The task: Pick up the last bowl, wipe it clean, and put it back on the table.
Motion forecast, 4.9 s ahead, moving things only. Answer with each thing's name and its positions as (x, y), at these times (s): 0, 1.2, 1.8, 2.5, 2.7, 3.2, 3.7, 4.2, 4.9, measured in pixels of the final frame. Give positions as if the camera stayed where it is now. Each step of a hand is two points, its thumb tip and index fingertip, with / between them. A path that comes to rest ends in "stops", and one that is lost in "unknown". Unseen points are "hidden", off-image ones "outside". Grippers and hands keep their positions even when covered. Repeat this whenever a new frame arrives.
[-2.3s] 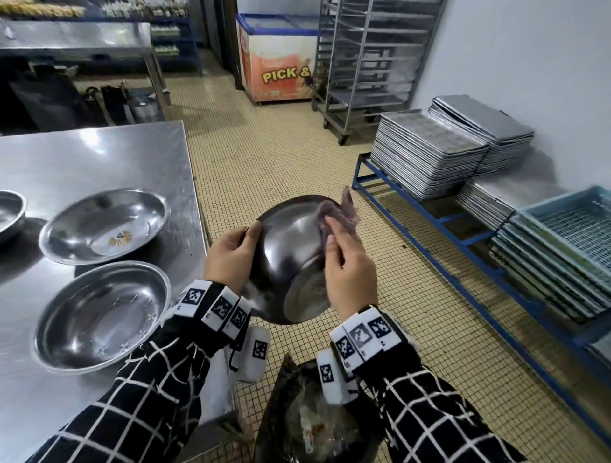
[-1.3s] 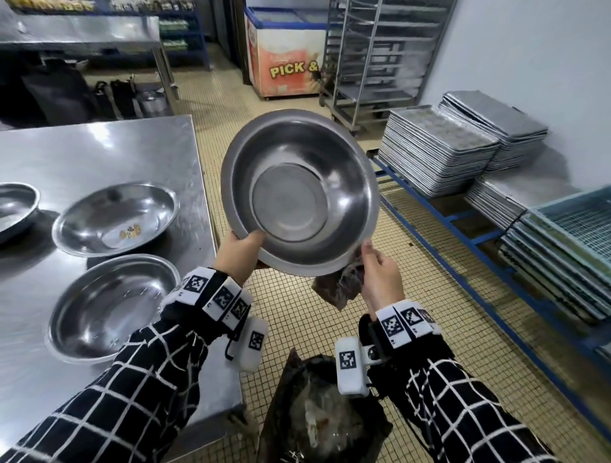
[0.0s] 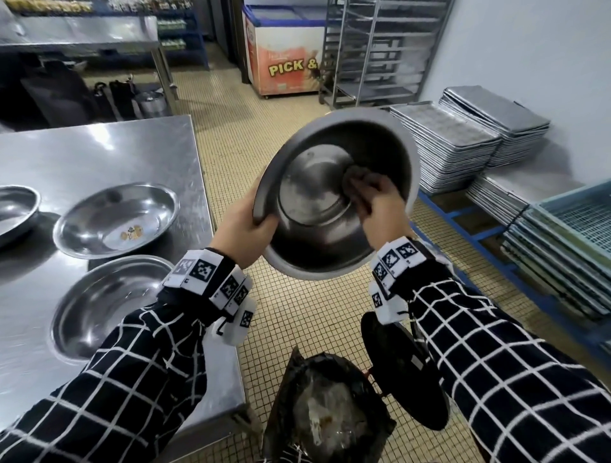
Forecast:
large stainless steel bowl: (334, 193) (340, 158) (330, 221) (297, 177) (299, 185) (321, 186) (316, 187) (309, 212) (301, 185)
purple-grey cloth: (357, 181) (323, 235) (419, 199) (361, 245) (351, 224) (356, 205) (388, 204) (396, 199) (345, 229)
left hand: (269, 211)/(273, 197) (284, 191)/(281, 182) (273, 228)/(275, 220) (264, 227)/(264, 218) (261, 225)/(266, 218) (266, 213)/(262, 192) (269, 217)/(273, 208) (255, 218)/(250, 206) (267, 211)/(257, 189)
right hand: (356, 199)/(353, 180) (310, 248)/(305, 229) (395, 209)/(409, 199) (367, 229)/(369, 232) (338, 229)/(349, 213) (324, 237)/(328, 216) (354, 223)/(361, 208) (376, 205)/(392, 192) (334, 225)/(338, 223)

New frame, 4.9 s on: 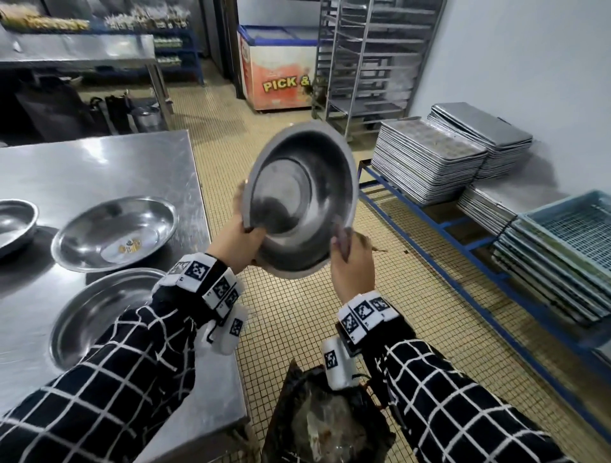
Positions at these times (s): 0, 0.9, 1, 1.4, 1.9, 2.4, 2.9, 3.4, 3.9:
large stainless steel bowl: (300, 199) (316, 189) (314, 196) (310, 217) (285, 167) (288, 209) (282, 200) (278, 207) (297, 231)
purple-grey cloth: (343, 240) (347, 239) (377, 224) (390, 205) (368, 221) (302, 252) (320, 226) (358, 218) (379, 206)
left hand: (267, 223)/(258, 202) (277, 224)/(267, 198) (273, 229)/(266, 201) (252, 230)/(258, 221) (265, 232)/(257, 223) (236, 227)/(237, 209) (225, 229)/(229, 228) (227, 237)/(229, 233) (243, 235)/(243, 222)
right hand: (332, 236)/(335, 234) (330, 257)/(335, 231) (349, 242)/(362, 218) (372, 204)/(381, 195) (354, 216)/(359, 210) (278, 266)/(273, 251) (293, 255)/(295, 230) (324, 246)/(341, 211) (360, 210)/(370, 196)

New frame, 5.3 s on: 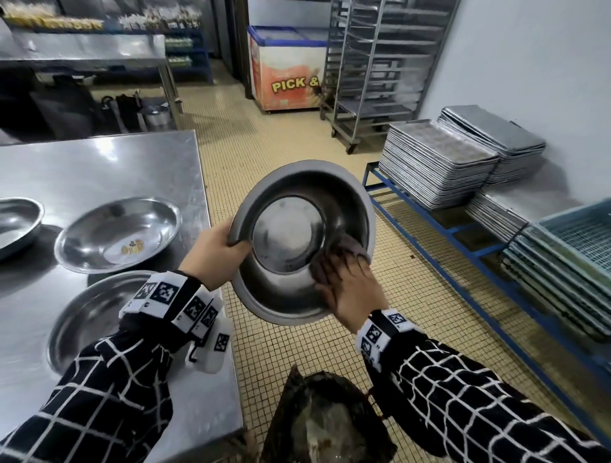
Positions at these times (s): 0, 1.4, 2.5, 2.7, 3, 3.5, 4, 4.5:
large stainless steel bowl: (302, 242) (307, 211) (283, 236) (276, 222) (263, 221) (277, 263) (275, 193) (265, 228)
purple-grey cloth: (340, 253) (390, 235) (323, 243) (314, 250) (300, 271) (346, 221) (350, 238) (277, 251)
left hand: (247, 239)/(254, 237) (254, 241)/(227, 218) (227, 241)/(235, 225) (221, 236)/(228, 224) (210, 243)/(214, 231) (219, 260)/(224, 247) (258, 262)/(241, 240) (221, 249)/(225, 238)
right hand: (320, 279)/(323, 260) (368, 238)/(377, 237) (318, 269)/(321, 244) (300, 274)/(304, 255) (301, 292)/(300, 268) (337, 237)/(346, 233) (332, 244)/(336, 246) (270, 265)/(280, 247)

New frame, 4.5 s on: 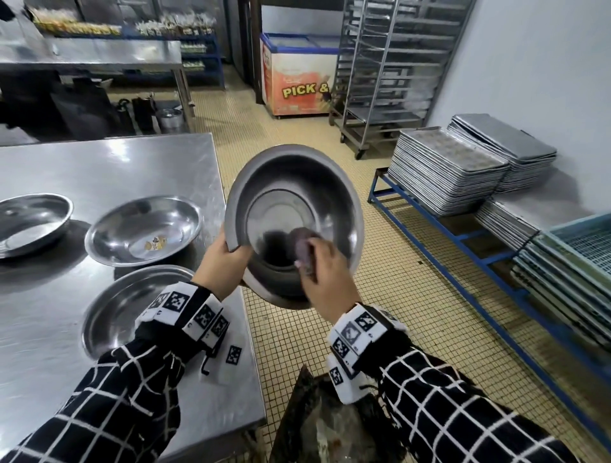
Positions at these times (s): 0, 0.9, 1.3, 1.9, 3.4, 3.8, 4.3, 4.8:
large stainless steel bowl: (294, 225) (285, 224) (290, 248) (306, 224) (337, 215) (319, 209) (324, 217) (330, 203)
purple-grey cloth: (303, 248) (337, 260) (348, 200) (383, 224) (408, 241) (406, 208) (401, 227) (388, 242)
left hand: (252, 245)/(257, 233) (237, 243)/(241, 229) (230, 260)/(234, 250) (258, 231)/(256, 223) (296, 248)/(287, 243) (248, 211)/(250, 220) (258, 216)/(258, 220) (310, 238)/(302, 239)
right hand: (297, 261)/(304, 245) (326, 276)/(332, 248) (359, 205)/(358, 194) (377, 225)/(382, 227) (398, 242)/(405, 238) (397, 212)/(398, 213) (389, 227)/(391, 230) (374, 239)/(382, 240)

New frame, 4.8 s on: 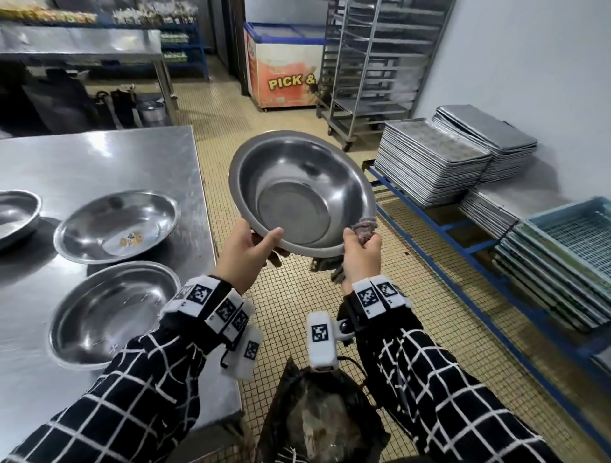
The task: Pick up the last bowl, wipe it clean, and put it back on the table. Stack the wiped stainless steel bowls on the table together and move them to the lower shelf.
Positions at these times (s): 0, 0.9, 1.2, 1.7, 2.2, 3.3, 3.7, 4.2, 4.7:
large stainless steel bowl: (302, 194) (292, 195) (297, 195) (321, 181) (163, 280) outside stops
purple-grey cloth: (361, 232) (374, 191) (383, 187) (383, 224) (257, 272) (70, 388) (55, 404) (34, 425) (34, 425)
left hand: (280, 230)/(272, 231) (222, 193)/(228, 209) (221, 197)/(224, 211) (297, 240)/(294, 233) (57, 339)/(56, 329) outside outside outside outside
right hand: (347, 230)/(356, 230) (363, 195)/(364, 196) (375, 190)/(375, 191) (368, 227)/(381, 221) (235, 281)/(239, 272) (26, 401)/(49, 383) outside/(8, 388) outside outside

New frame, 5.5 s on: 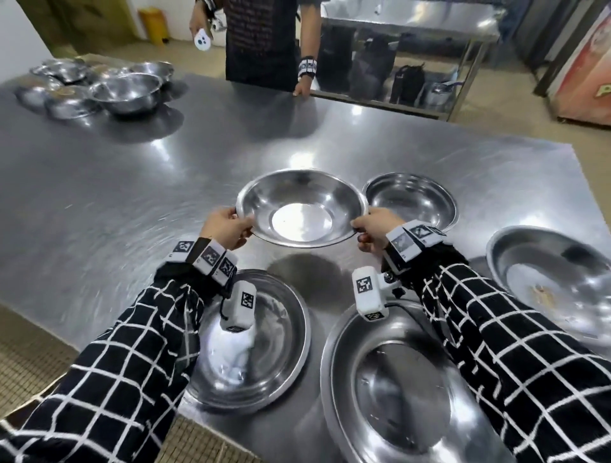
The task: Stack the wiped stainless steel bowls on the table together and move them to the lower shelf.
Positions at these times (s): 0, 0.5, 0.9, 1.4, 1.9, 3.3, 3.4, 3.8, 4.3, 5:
steel bowl with yellow sticker: (302, 208) (378, 310) (409, 382) (413, 388) (393, 393) (393, 393) (393, 393) hidden hidden hidden
steel bowl with yellow sticker: (554, 286) (554, 286) (554, 286) (554, 286) (554, 286) (555, 305) (528, 327) (420, 415) (411, 398) (402, 412)
left hand: (257, 221)/(254, 219) (296, 323)/(293, 319) (325, 394)/(314, 378) (340, 400)/(335, 359) (498, 302)/(473, 293) (483, 298)/(477, 307) (448, 324)/(444, 334) (343, 422)/(330, 407) (336, 407)/(318, 382) (406, 245)/(391, 230)
right hand: (355, 229)/(356, 225) (455, 387)/(451, 380) outside outside outside outside outside outside outside (508, 279)/(496, 269)

